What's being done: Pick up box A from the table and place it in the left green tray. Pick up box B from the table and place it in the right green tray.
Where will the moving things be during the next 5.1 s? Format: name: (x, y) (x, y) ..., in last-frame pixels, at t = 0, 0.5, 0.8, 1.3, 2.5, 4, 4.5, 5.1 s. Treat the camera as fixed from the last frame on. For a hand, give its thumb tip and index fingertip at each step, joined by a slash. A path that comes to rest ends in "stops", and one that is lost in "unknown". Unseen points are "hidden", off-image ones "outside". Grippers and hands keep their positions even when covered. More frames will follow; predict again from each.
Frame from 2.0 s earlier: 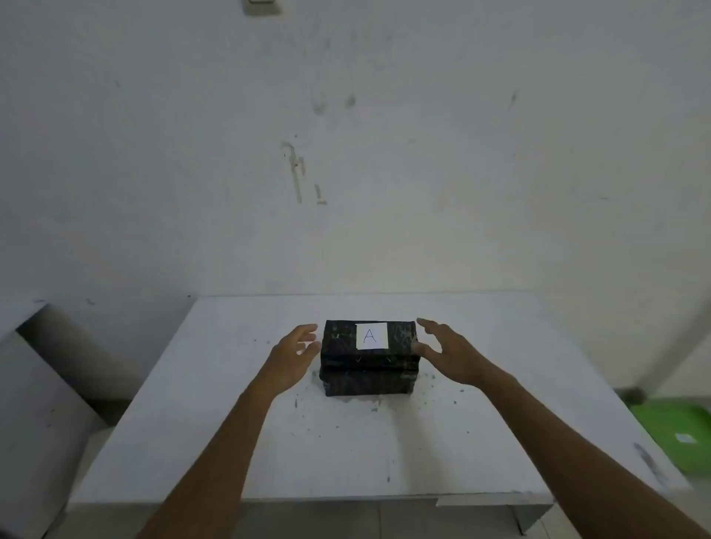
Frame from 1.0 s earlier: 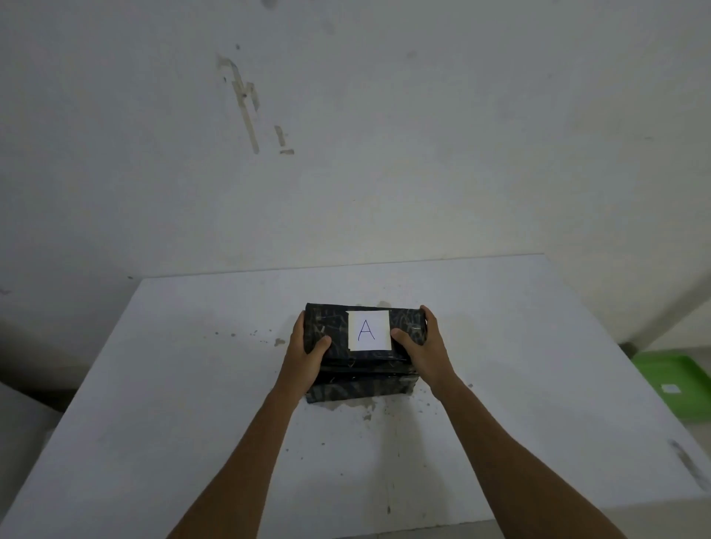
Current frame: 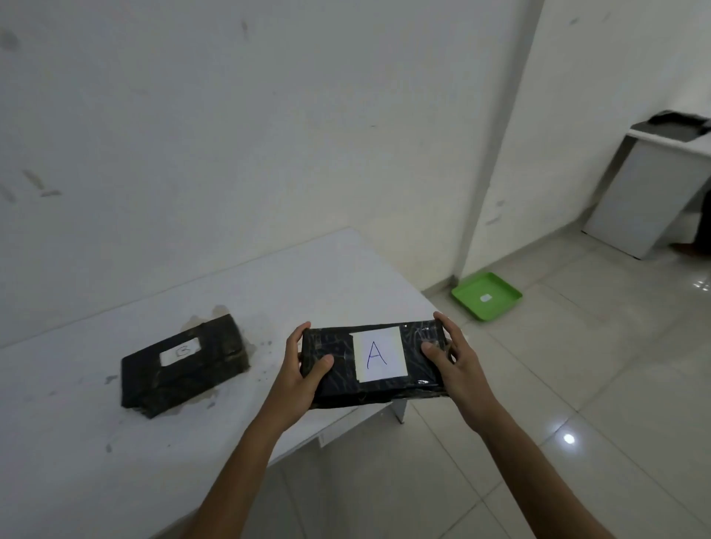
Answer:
black box labeled A: (375, 360) (457, 278) (469, 237) (458, 209) (409, 321) (410, 328) stops
left hand: (332, 354)/(313, 322) (424, 272)/(407, 252) (442, 234)/(425, 220) (440, 208)/(422, 201) (401, 323)/(386, 323) (404, 238)/(390, 239) (327, 307)/(302, 309) (196, 374)/(170, 370)
right hand: (423, 344)/(432, 313) (490, 265)/(496, 244) (497, 223)/(500, 208) (475, 196)/(472, 187) (421, 314)/(420, 306) (424, 224)/(410, 219) (356, 265)/(334, 255) (258, 323)/(246, 307)

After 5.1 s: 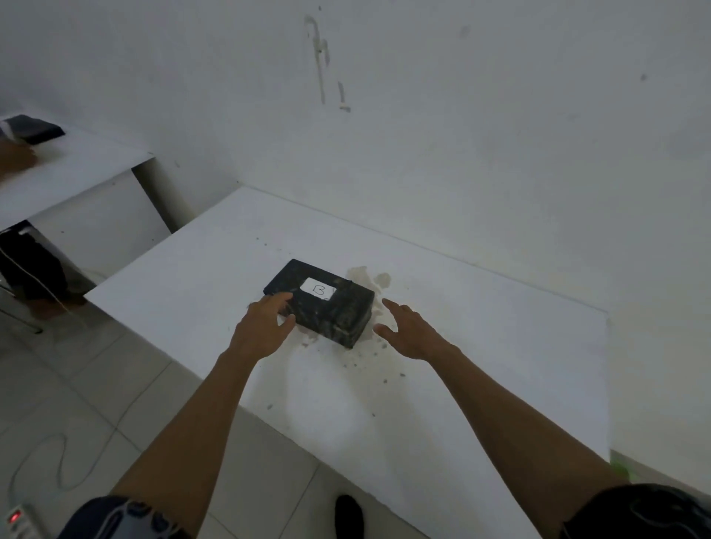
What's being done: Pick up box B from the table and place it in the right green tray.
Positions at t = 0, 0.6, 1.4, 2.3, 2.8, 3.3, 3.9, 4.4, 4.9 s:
black box labeled B: (320, 300) (322, 297) (358, 317) outside outside outside outside outside outside
left hand: (294, 319)/(287, 297) (296, 278)/(289, 254) (336, 289)/(344, 266) outside outside outside outside outside outside
right hand: (375, 325)/(385, 300) (350, 301)/(382, 290) (397, 319)/(417, 319) outside outside outside outside outside outside

